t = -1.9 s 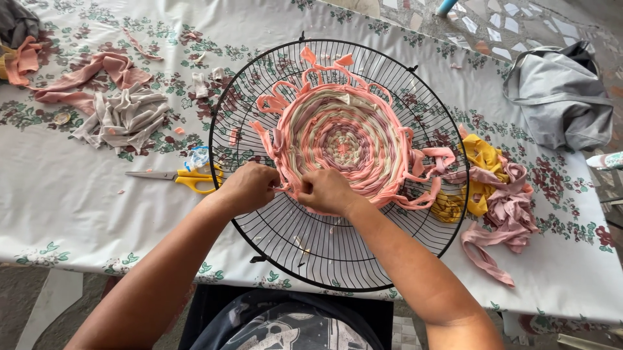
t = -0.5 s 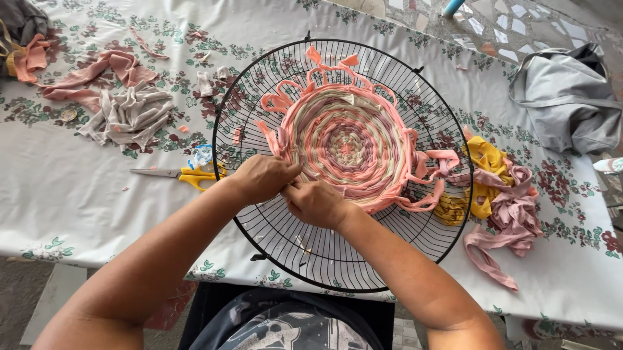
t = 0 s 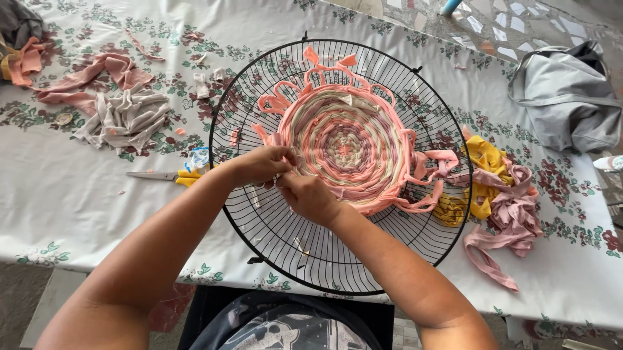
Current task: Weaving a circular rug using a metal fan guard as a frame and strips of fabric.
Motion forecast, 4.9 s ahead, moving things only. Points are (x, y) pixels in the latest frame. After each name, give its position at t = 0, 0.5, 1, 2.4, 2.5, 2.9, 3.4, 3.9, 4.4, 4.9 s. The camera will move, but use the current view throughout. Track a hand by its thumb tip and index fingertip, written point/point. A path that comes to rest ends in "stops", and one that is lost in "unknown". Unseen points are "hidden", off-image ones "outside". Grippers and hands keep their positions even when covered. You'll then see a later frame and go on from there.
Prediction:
left hand: (287, 166)/(294, 165) (282, 184)/(294, 158) (290, 175)/(287, 156) (287, 176)/(285, 160) (286, 175)/(288, 163) (280, 178)/(286, 177) (277, 166)/(282, 173) (275, 161)/(289, 144) (293, 150)/(279, 122) (291, 205)/(305, 206)
right hand: (281, 188)/(285, 189) (286, 174)/(291, 173) (292, 172)/(289, 169) (284, 182)/(287, 177) (282, 184)/(287, 178) (286, 188)/(294, 186) (300, 202)/(304, 196) (298, 207)/(294, 188) (307, 216)/(296, 187) (338, 212)/(329, 207)

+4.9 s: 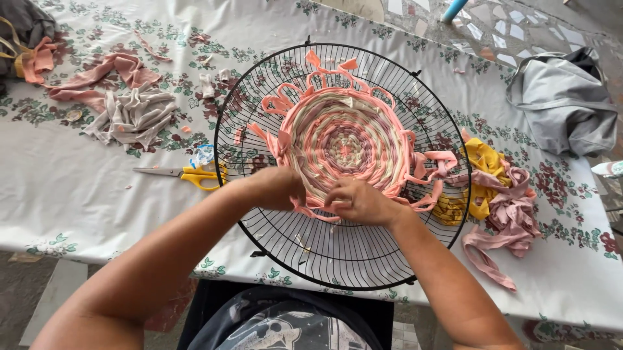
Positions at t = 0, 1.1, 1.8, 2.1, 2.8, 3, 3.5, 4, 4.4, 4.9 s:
left hand: (291, 204)/(305, 206) (298, 196)/(298, 199) (291, 197)/(300, 193) (292, 197)/(298, 190) (292, 197)/(284, 200) (288, 206)/(287, 198) (304, 217)/(307, 217) (319, 217)/(315, 215) (317, 215)/(317, 212) (308, 209)/(314, 207)
right hand: (338, 211)/(329, 207) (335, 189)/(329, 186) (303, 196)/(299, 184) (304, 197)/(304, 198) (297, 203)/(295, 189) (322, 207)/(309, 184) (323, 209)/(319, 196) (328, 214)/(327, 206) (316, 220)/(328, 216) (327, 218)/(333, 217)

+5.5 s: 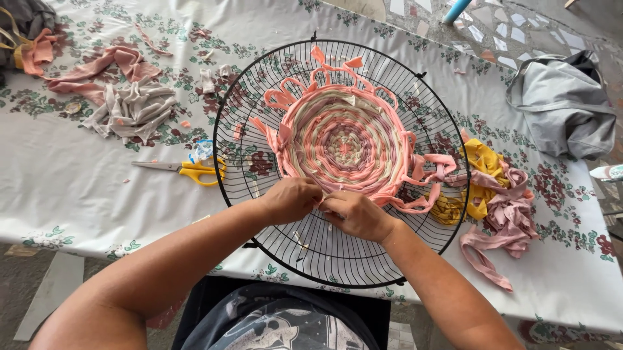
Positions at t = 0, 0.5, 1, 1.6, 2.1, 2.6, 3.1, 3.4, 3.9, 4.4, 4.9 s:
left hand: (313, 203)/(317, 200) (308, 203)/(326, 184) (312, 200)/(318, 188) (309, 198)/(305, 201) (309, 200)/(303, 205) (306, 196)/(306, 193) (311, 201)/(302, 201) (303, 204)/(296, 200) (305, 202)/(304, 197) (284, 202)/(288, 203) (282, 201)/(284, 193)
right hand: (324, 214)/(321, 208) (316, 201)/(321, 202) (311, 201)/(311, 201) (317, 201)/(315, 178) (319, 199)/(318, 173) (316, 201)/(316, 170) (314, 202)/(314, 167) (311, 209)/(310, 185) (313, 207)/(308, 200) (313, 212)/(311, 204) (317, 212)/(313, 205)

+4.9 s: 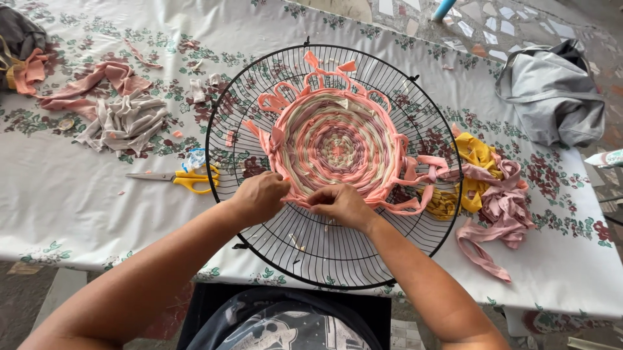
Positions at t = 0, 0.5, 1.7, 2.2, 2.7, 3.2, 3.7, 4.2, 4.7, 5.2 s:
round woven pink fabric rug: (337, 152) (337, 151) (338, 151) (363, 159) (381, 153) (345, 160) stops
left hand: (278, 203)/(280, 195) (278, 194)/(286, 185) (284, 172)/(300, 159) (325, 150)/(333, 122) (349, 95)/(369, 50) (314, 101)/(308, 82) (320, 102)/(323, 97) (325, 99)/(328, 98) (322, 101)/(323, 98) (320, 97)/(322, 91)
right hand: (313, 212)/(308, 205) (334, 222)/(331, 211) (345, 200)/(334, 181) (423, 181)/(421, 116) (467, 128)/(477, 78) (376, 124)/(384, 106) (371, 112)/(369, 109) (363, 106)/(363, 105) (361, 108)/(363, 107) (369, 109)/(372, 104)

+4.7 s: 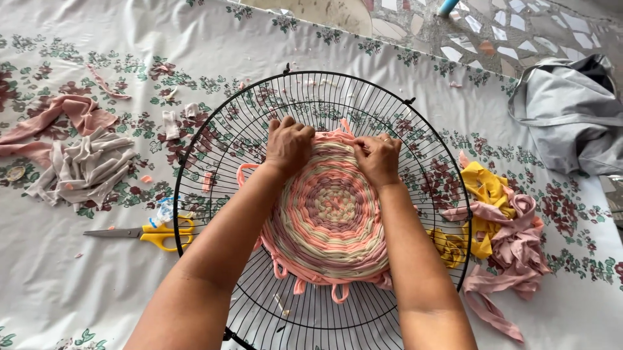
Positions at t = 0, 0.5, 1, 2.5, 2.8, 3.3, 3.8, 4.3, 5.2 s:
round woven pink fabric rug: (331, 205) (333, 205) (332, 205) (327, 205) (327, 210) (328, 214) (327, 217) (328, 219) (331, 215)
left hand: (309, 140)/(310, 137) (306, 137)/(308, 131) (310, 133)/(310, 131) (275, 177)/(274, 166) (270, 186)/(274, 175) (295, 141)/(302, 143) (326, 143)/(327, 143) (327, 151)/(332, 140) (337, 148)/(334, 139)
right hand: (353, 145)/(355, 143) (362, 145)/(366, 139) (359, 144)/(359, 143) (381, 195)/(379, 175) (382, 198)/(379, 181) (384, 204)/(377, 190) (382, 209)/(375, 191) (384, 209)/(378, 191) (381, 195)/(378, 178)

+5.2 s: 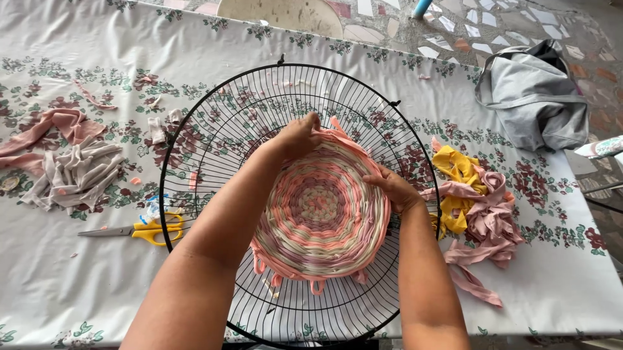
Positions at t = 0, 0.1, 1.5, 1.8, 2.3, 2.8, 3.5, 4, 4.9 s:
round woven pink fabric rug: (318, 204) (318, 206) (313, 206) (315, 208) (316, 206) (316, 211) (315, 213) (315, 214) (319, 182)
left hand: (319, 139)/(315, 132) (323, 141)/(320, 133) (306, 167)/(294, 136) (294, 139)/(282, 122) (283, 186)/(256, 176) (278, 188)/(270, 178) (277, 187)/(274, 178) (278, 151)/(271, 129) (279, 154)/(283, 138)
right hand: (363, 180)/(360, 165) (362, 181)/(360, 164) (328, 168)/(351, 147) (345, 160)/(363, 144) (352, 183)/(368, 173) (357, 187)/(356, 175) (363, 196)/(358, 179) (358, 200)/(352, 175) (361, 174)/(367, 159)

